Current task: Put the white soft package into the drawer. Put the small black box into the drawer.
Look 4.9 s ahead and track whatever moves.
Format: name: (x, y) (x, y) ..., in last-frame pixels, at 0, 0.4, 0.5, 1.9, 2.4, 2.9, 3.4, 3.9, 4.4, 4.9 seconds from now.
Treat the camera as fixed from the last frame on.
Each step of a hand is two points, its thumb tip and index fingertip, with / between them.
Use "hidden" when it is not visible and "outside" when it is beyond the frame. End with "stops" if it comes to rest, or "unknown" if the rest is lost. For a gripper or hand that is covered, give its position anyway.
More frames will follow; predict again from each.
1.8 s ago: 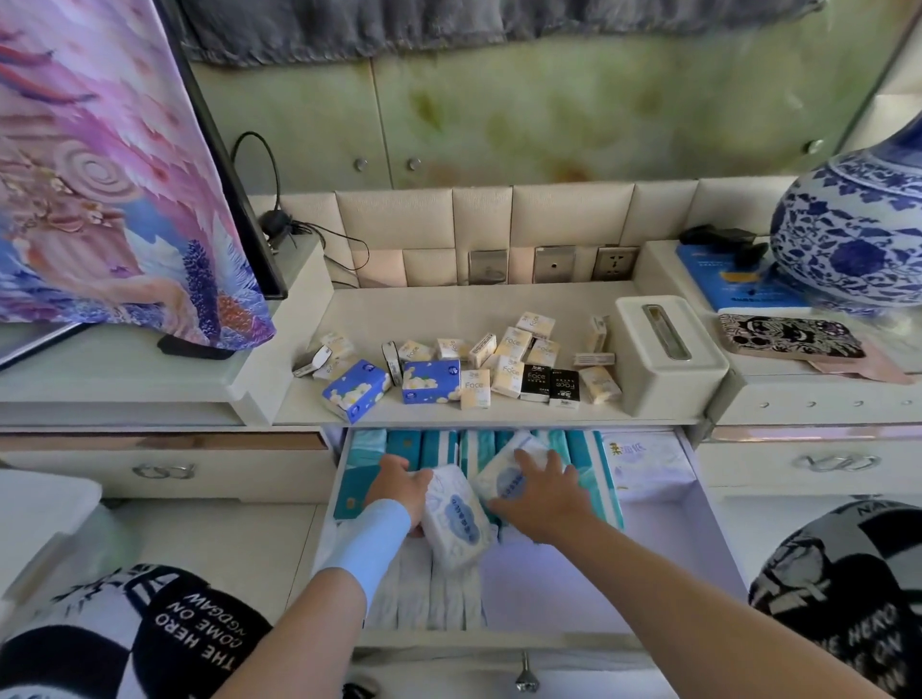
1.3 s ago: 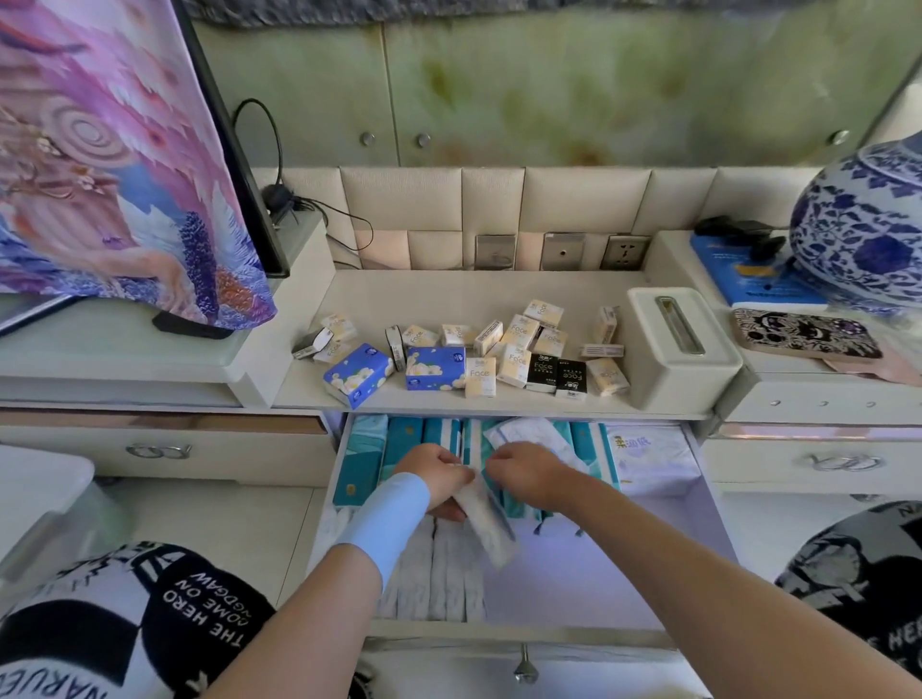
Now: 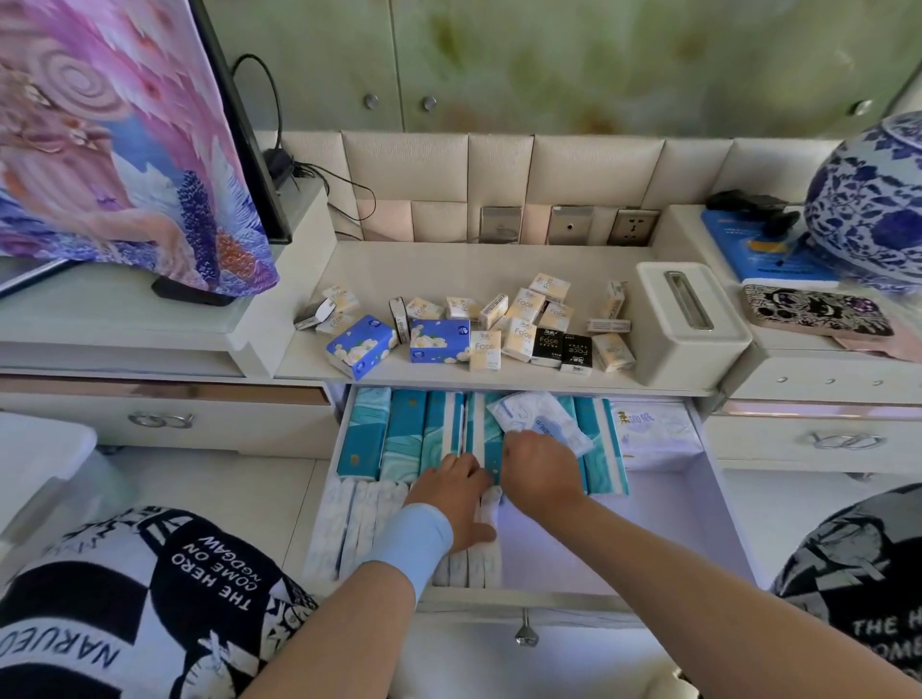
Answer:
white soft wipes package: (542, 422) (513, 431) (506, 437) hidden (480, 535) (503, 540) stops
small black box: (316, 314) (316, 314) (316, 314) (316, 314) (316, 314) (316, 314) (316, 314) (316, 314) (316, 314) (342, 299)
small beige box: (486, 350) (486, 350) (486, 350) (486, 350) (486, 350) (486, 350) (489, 342) (492, 334) stops
left hand: (493, 527)/(489, 474) (491, 465)/(492, 432) (502, 451)/(487, 411) (423, 517)/(385, 460) (447, 540)/(439, 470) (439, 387)/(439, 354) (365, 362)/(376, 322) (415, 294)/(427, 278) (399, 286)/(401, 269) (352, 304)/(330, 283)
right hand: (513, 452)/(511, 450) (520, 476)/(537, 434) (516, 471)/(531, 431) unknown

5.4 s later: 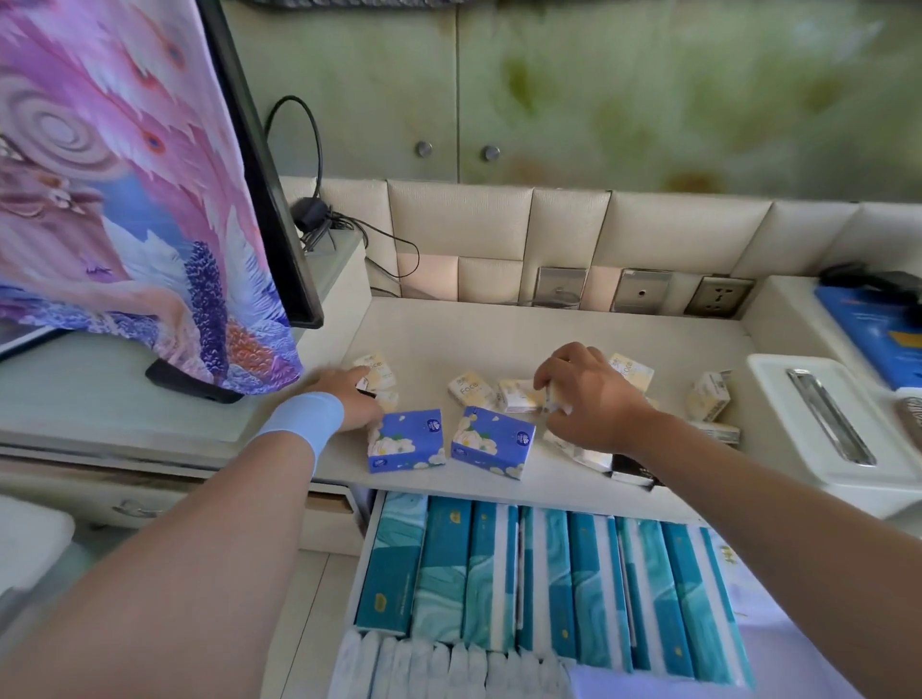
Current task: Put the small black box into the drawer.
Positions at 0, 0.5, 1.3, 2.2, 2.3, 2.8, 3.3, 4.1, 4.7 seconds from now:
small black box: (364, 389) (430, 346) (554, 582) (622, 656) (627, 674) outside outside outside outside
small black box: (445, 412) (445, 412) (445, 412) (445, 412) (445, 412) (445, 412) (445, 412) (520, 524) (584, 620)
small black box: (631, 468) (630, 455) (626, 584) (647, 636) (647, 636) (647, 636) (647, 636) (619, 621) (654, 678)
small black box: hidden hidden hidden (673, 614) (666, 624) outside outside outside outside
small beige box: hidden hidden (629, 574) (691, 601) (698, 604) (734, 619) stops
left hand: (372, 422)/(368, 371) (443, 369)/(444, 336) (558, 627)/(569, 568) outside/(615, 658) outside/(623, 663) outside outside (576, 583)/(583, 556) (610, 681)/(602, 597)
right hand: (553, 414)/(539, 386) (642, 492)/(619, 421) (632, 615)/(608, 534) (699, 650)/(667, 552) (691, 656)/(639, 556) outside outside (659, 640)/(613, 576) outside/(657, 666)

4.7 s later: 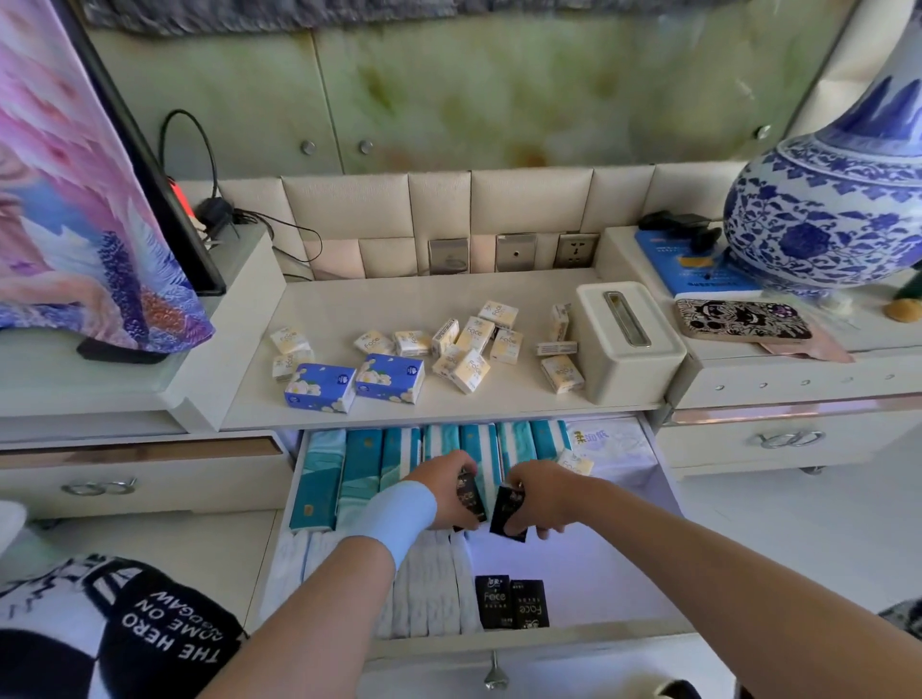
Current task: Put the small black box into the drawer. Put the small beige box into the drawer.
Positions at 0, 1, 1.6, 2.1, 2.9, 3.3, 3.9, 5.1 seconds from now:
small black box: (470, 494) (495, 560) (491, 552) (484, 565) (484, 565) (484, 565) (484, 565) hidden
small black box: (509, 512) (527, 557) (511, 553) (516, 562) (516, 562) (516, 562) (516, 562) hidden
small black box: (445, 336) (445, 336) (445, 336) (445, 336) (493, 330) (488, 319) (482, 303) (518, 582)
small beige box: (470, 372) (470, 372) (470, 372) (470, 372) (468, 369) (467, 368) (457, 348) (502, 598)
small beige box: (498, 313) (498, 313) (498, 313) (498, 313) (505, 299) (508, 292) hidden hidden
left hand: (477, 519)/(476, 471) (464, 534)/(478, 532) (464, 574)/(465, 570) (510, 517)/(512, 529) (490, 355)/(502, 341) (468, 340)/(466, 336) (471, 363)/(455, 330) (507, 620)/(502, 568)
right hand: (513, 531)/(513, 506) (540, 552)/(549, 542) (549, 571)/(544, 564) (535, 547)/(534, 553) (509, 324)/(492, 312) (509, 310)/(509, 275) (481, 313)/(480, 290) (548, 613)/(523, 558)

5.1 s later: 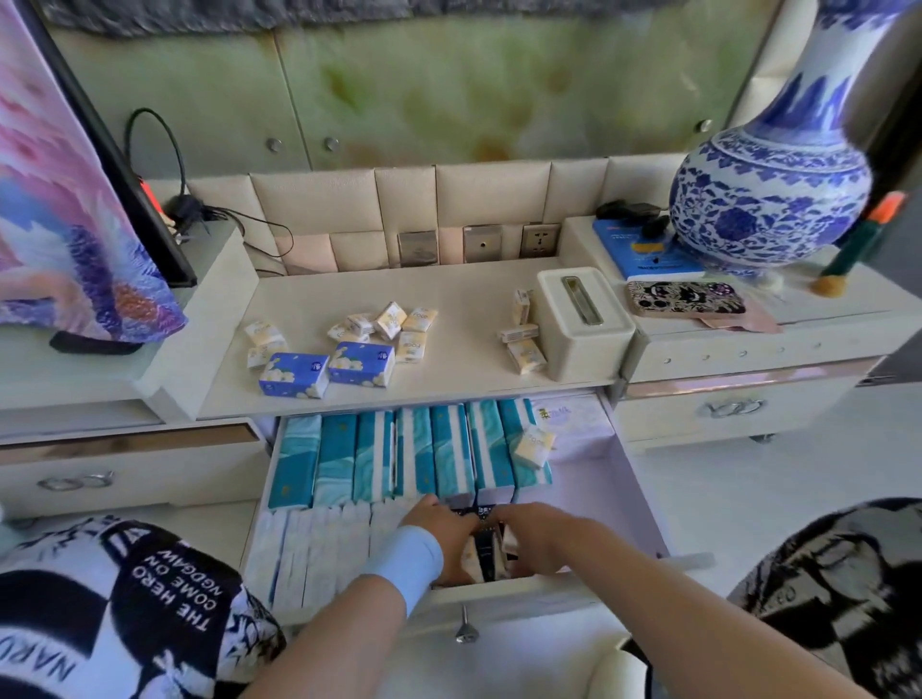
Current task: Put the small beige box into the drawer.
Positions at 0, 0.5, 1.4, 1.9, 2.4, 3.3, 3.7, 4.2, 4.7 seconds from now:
small black box: (486, 545) (486, 526) (463, 525) (468, 507) (473, 520) (460, 520) stops
small beige box: (533, 445) (533, 445) (533, 445) (533, 445) (533, 445) (533, 445) (524, 453) (446, 387) (448, 359)
small beige box: hidden (514, 523) (485, 504) (490, 488) (503, 516) (489, 521) stops
left hand: (474, 579)/(471, 535) (461, 525)/(476, 520) (446, 516)/(460, 510) (460, 504)/(467, 480) (450, 513)/(447, 518) (452, 540)/(470, 530) (450, 472)/(462, 457) (452, 395)/(437, 372) (442, 354)/(449, 338)
right hand: (512, 571)/(490, 524) (516, 565)/(502, 518) (480, 534)/(481, 526) (480, 506)/(488, 509) (512, 511)/(511, 511) (515, 532)/(518, 529) (524, 468)/(522, 436) (441, 422)/(444, 367) (508, 360)/(498, 320)

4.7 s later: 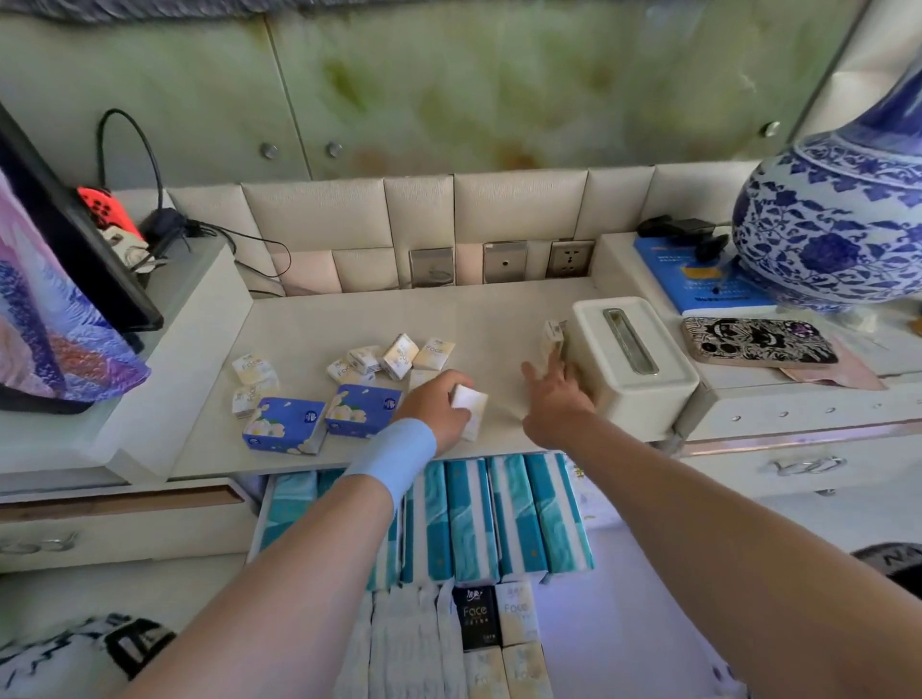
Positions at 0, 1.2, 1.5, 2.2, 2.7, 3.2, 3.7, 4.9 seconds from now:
small beige box: (468, 411) hidden hidden (479, 688) (480, 692) outside (481, 676) (481, 676)
small beige box: hidden (512, 622) (533, 619) (502, 618) (499, 620) (496, 634) (486, 660) (469, 623)
left hand: (461, 407)/(470, 385) (479, 647)/(477, 644) (469, 674)/(467, 677) (469, 648)/(479, 632) (462, 668)/(483, 669) (459, 686)/(486, 685) (475, 681)/(482, 625) (425, 388)/(427, 351)
right hand: (540, 411)/(527, 361) (509, 634)/(509, 617) (536, 621)/(533, 598) (512, 601)/(524, 612) (508, 598)/(524, 610) (508, 611)/(527, 608) (526, 610)/(527, 611) (538, 367)/(524, 343)

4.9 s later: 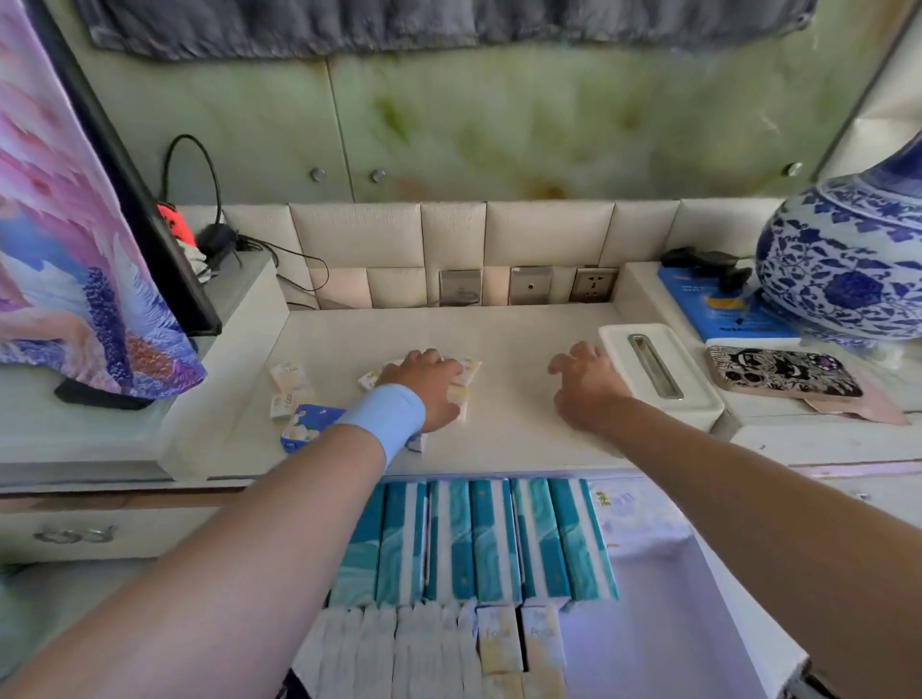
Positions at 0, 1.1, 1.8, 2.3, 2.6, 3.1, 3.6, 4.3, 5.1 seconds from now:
small beige box: (577, 362) (577, 362) (551, 349) (532, 339) (520, 333) (515, 400) (544, 625) (557, 612) hidden
small beige box: hidden (442, 367) (471, 363) (474, 364) (464, 344) (492, 375) (515, 594) (492, 574) (513, 595)
small beige box: hidden (464, 385) (508, 388) stops
small beige box: (395, 381) (395, 381) (395, 381) (395, 381) (395, 381) (395, 381) (395, 381) (395, 381) (542, 614)
left hand: (457, 402)/(459, 367) (436, 375)/(430, 365) (461, 371)/(458, 364) (464, 374)/(462, 365) (459, 358)/(457, 349) (494, 400)/(479, 385) (511, 621)/(500, 594) (479, 585)/(473, 568) (506, 583)/(491, 583)
right hand: (566, 387)/(552, 363) (483, 391)/(466, 363) (563, 358)/(561, 351) (563, 354)/(560, 346) (525, 334)/(527, 322) (513, 392)/(501, 397) (542, 609)/(535, 609) (580, 592)/(580, 586) (550, 623)/(541, 595)

